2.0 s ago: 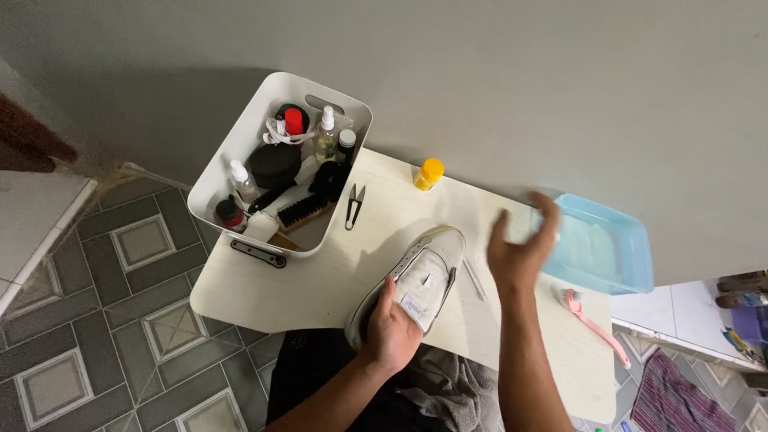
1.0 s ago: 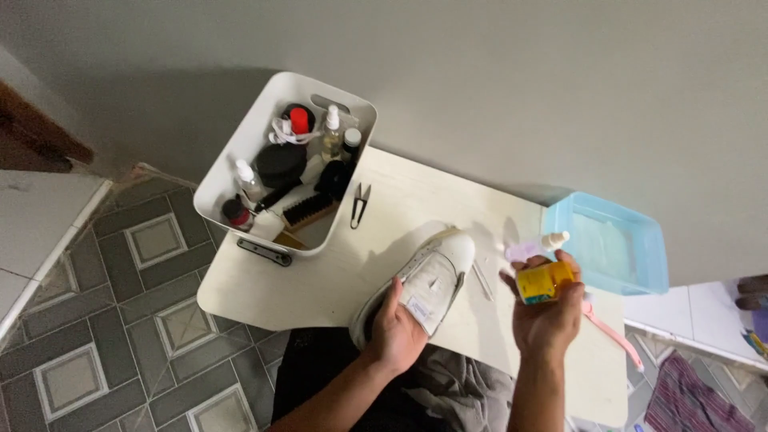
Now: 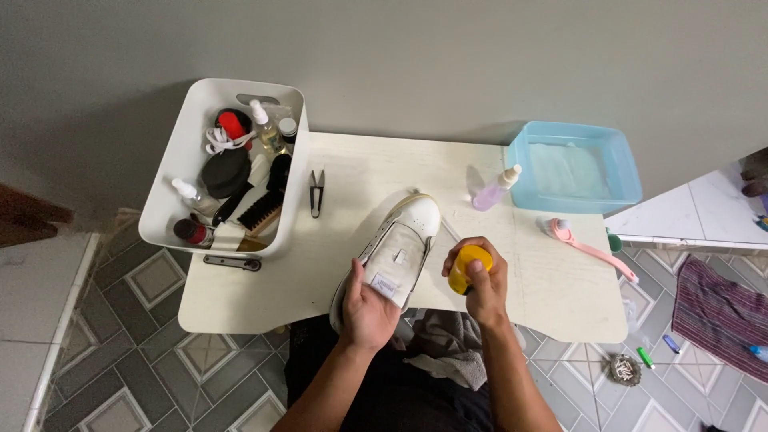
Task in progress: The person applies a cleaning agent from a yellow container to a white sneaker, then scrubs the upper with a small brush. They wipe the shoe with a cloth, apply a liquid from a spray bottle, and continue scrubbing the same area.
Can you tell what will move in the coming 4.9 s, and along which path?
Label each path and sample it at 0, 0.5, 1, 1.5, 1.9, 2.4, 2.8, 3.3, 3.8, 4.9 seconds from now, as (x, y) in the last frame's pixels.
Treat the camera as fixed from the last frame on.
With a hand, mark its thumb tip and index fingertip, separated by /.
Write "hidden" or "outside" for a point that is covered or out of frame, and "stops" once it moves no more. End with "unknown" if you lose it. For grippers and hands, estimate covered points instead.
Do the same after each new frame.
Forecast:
white sneaker: (392, 256) (393, 256) (393, 256) (391, 256) (385, 255) (379, 251) (376, 254) (373, 254) (374, 256) (381, 258)
small yellow container: (469, 269) (466, 270) (458, 275) (453, 257) (409, 243) (401, 241) (395, 246) (384, 245) (389, 246) (408, 212)
right hand: (473, 263)/(454, 251) (465, 276)/(456, 252) (469, 263)/(446, 257) (458, 260)/(450, 238) (398, 264)/(405, 221) (391, 257)/(400, 223) (391, 272)/(399, 234) (375, 280)/(387, 228) (374, 269)/(387, 230) (393, 238)/(416, 204)

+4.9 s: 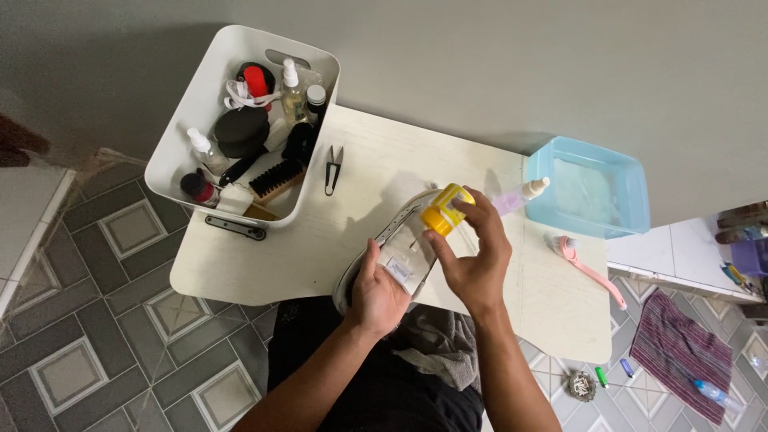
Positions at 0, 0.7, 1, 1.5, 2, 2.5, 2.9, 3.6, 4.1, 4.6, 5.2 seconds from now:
white sneaker: (397, 250) (405, 249) (406, 248) (411, 249) (413, 248) (406, 249) stops
small yellow container: (448, 209) (496, 248) (503, 250) (509, 250) (509, 248) (499, 241) (453, 147) (438, 152) stops
small clear toothbrush: (471, 238) (471, 238) (471, 238) (471, 238) (471, 238) (471, 238) (471, 238) (471, 238) (489, 222) (608, 198) (457, 252)
right hand: (425, 233)/(456, 203) (513, 232)/(506, 239) (529, 236)/(521, 242) (502, 250)/(513, 230) (503, 252)/(517, 230) (496, 247)/(510, 224) (444, 146)/(463, 145) (478, 239)/(497, 218) (496, 250)/(495, 238) (613, 224)/(614, 215) (468, 268)/(457, 255)

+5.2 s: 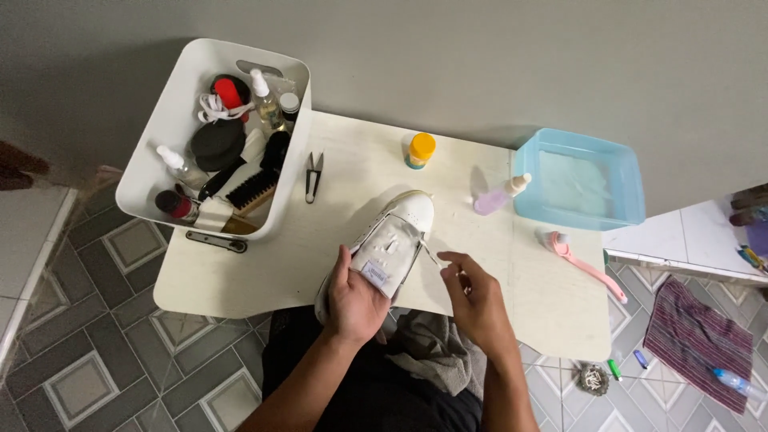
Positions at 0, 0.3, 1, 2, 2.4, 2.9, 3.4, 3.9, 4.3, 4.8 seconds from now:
small clear toothbrush: (432, 256) (417, 258) (415, 259) (435, 242) (406, 287) (399, 272) (389, 279) (378, 291) (409, 259) (424, 250)
left hand: (341, 247)/(387, 233) (346, 252)/(393, 238) (346, 250)/(395, 237) (342, 245)/(387, 230) (342, 241)/(388, 228) (341, 247)/(391, 235) (342, 252)/(395, 237) (325, 254)/(395, 241) stops
right hand: (447, 270)/(436, 257) (438, 273)/(428, 270) (435, 269)/(427, 266) (452, 263)/(445, 262) (430, 310)/(423, 316) (419, 288)/(410, 294) (409, 286)/(403, 297) (401, 297)/(390, 304) (427, 268)/(419, 268) (439, 261)/(438, 261)

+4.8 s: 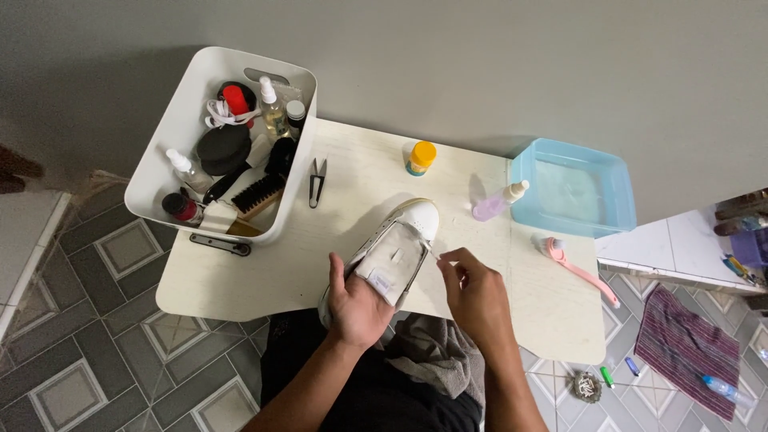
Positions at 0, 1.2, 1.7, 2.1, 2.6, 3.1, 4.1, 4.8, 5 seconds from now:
small clear toothbrush: (430, 251) (578, 195) (566, 196) (574, 188) (432, 250) (421, 255) (419, 269) (403, 272) (393, 278)
right hand: (442, 263)/(441, 263) (592, 211)/(584, 213) (584, 207)/(576, 209) (586, 203)/(579, 208) (446, 261)/(438, 262) (436, 266)/(425, 265) (441, 279)/(430, 281) (418, 286)/(414, 295) (410, 290)/(401, 296)

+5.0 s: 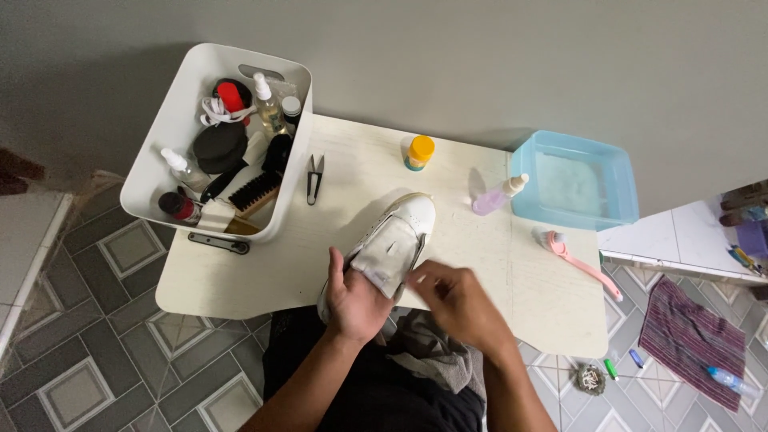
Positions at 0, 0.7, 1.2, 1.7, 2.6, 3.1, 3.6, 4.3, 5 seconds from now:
small clear toothbrush: (392, 271) (406, 256) (414, 265) (424, 261) (431, 245) (436, 244) (431, 244) (423, 270) (443, 252)
left hand: (331, 249)/(384, 226) (329, 243)/(385, 225) (323, 242)/(379, 221) (324, 240)/(379, 218) (374, 235)/(388, 221) (360, 236)/(387, 235) (355, 237)/(379, 227) (356, 245)/(387, 238) (361, 268)/(384, 254)
right hand: (410, 283)/(401, 290) (428, 268)/(414, 269) (436, 278)/(423, 278) (447, 274)/(432, 277) (454, 264)/(445, 264) (458, 261)/(449, 261) (450, 264)/(445, 262) (443, 283)/(430, 286) (456, 255)/(457, 263)

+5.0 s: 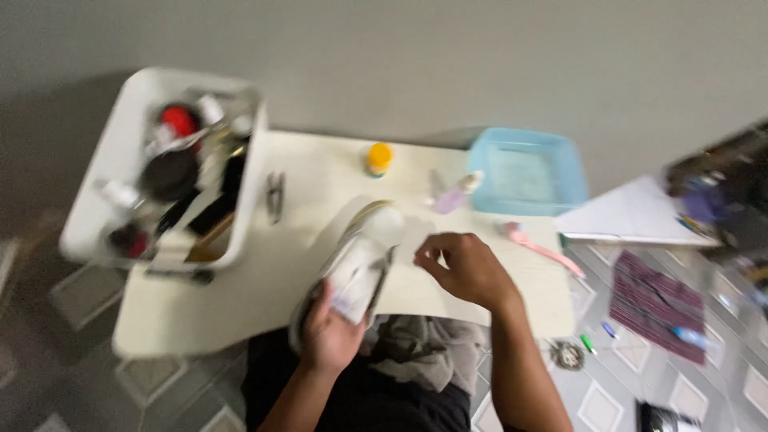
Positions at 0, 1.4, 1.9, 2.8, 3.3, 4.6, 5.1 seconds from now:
small clear toothbrush: (406, 256) (369, 283) (373, 273) (356, 282) (360, 284) (372, 278) (378, 280)
left hand: (329, 283)/(351, 265) (307, 272)/(345, 254) (296, 277)/(344, 257) (303, 284)/(342, 257) (302, 278)/(353, 265) (291, 279)/(349, 251) (289, 280)/(348, 251)
right hand: (417, 258)/(421, 265) (387, 292)/(383, 303) (389, 284)/(383, 294) (376, 295)/(371, 294) (374, 292)/(372, 299) (391, 284)/(387, 288) (398, 287)/(393, 290)

